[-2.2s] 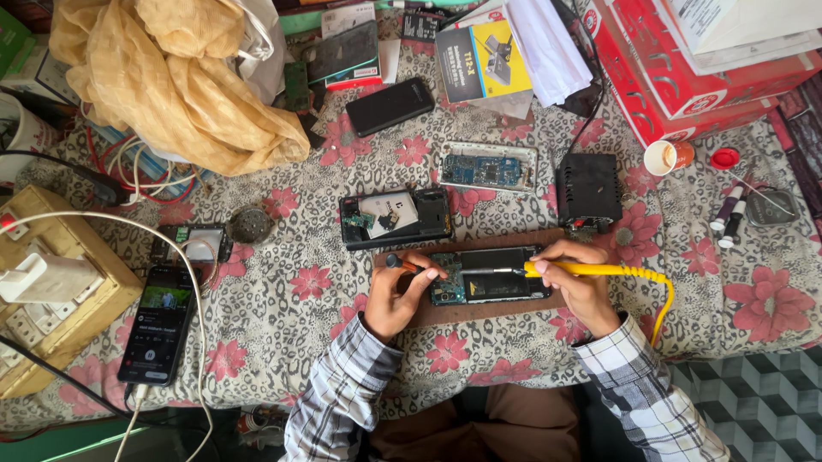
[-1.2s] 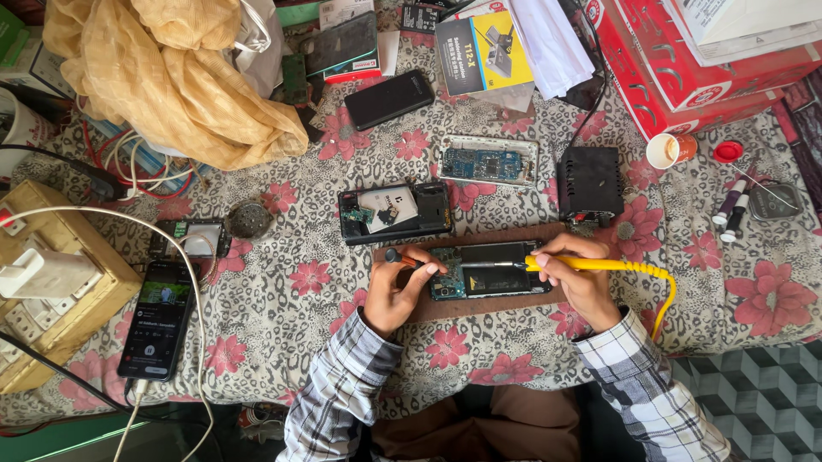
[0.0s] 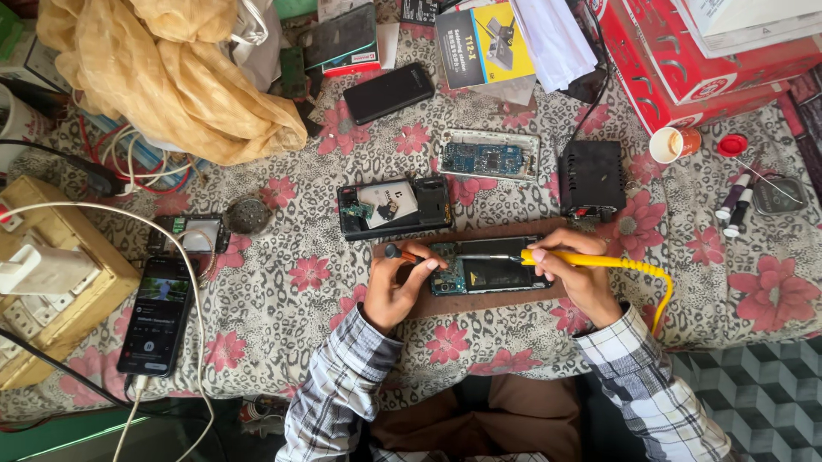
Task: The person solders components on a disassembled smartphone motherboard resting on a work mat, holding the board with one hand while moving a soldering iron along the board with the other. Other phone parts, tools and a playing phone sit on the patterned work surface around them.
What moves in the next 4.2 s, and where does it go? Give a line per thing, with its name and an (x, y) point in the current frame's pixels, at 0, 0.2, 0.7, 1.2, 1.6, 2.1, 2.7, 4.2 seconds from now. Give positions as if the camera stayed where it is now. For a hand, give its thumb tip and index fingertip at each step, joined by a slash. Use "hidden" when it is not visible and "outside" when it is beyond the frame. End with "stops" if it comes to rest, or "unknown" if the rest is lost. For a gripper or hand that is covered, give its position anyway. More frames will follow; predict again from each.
small orange screwdriver: (408, 257) (408, 256) (411, 256) (392, 249) (388, 245) (393, 245) (396, 246) (411, 253)
left hand: (433, 259)/(435, 260) (433, 259)/(435, 259) (435, 259)/(434, 258) (412, 247)/(419, 250) (405, 242)/(413, 243) (413, 242)/(419, 246) (415, 243)/(419, 246) (431, 252)/(438, 248)

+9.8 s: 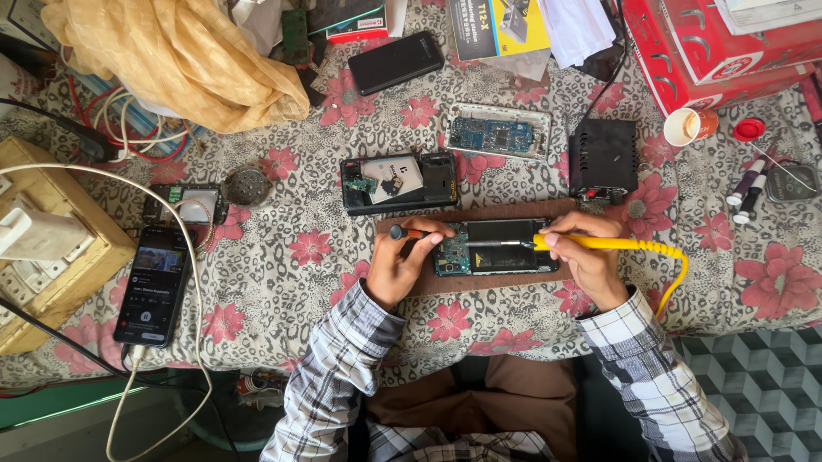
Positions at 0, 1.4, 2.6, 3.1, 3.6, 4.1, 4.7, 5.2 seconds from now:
yellow soldering iron: (572, 243) (599, 209) (582, 220) (569, 227) stops
small orange screwdriver: (415, 234) (386, 222) (433, 239) (394, 224) (401, 230) stops
left hand: (437, 234)/(443, 231) (397, 218)/(409, 223) (466, 267)/(437, 243) (401, 224)/(412, 214) (415, 224)/(425, 224) (419, 226)/(433, 231) stops
right hand: (554, 236)/(546, 235) (599, 205)/(595, 199) (565, 216)/(565, 218) (547, 223)/(546, 224) (546, 225)/(546, 227) (547, 227)/(548, 229) (551, 227)/(553, 227) (552, 226)/(554, 225)

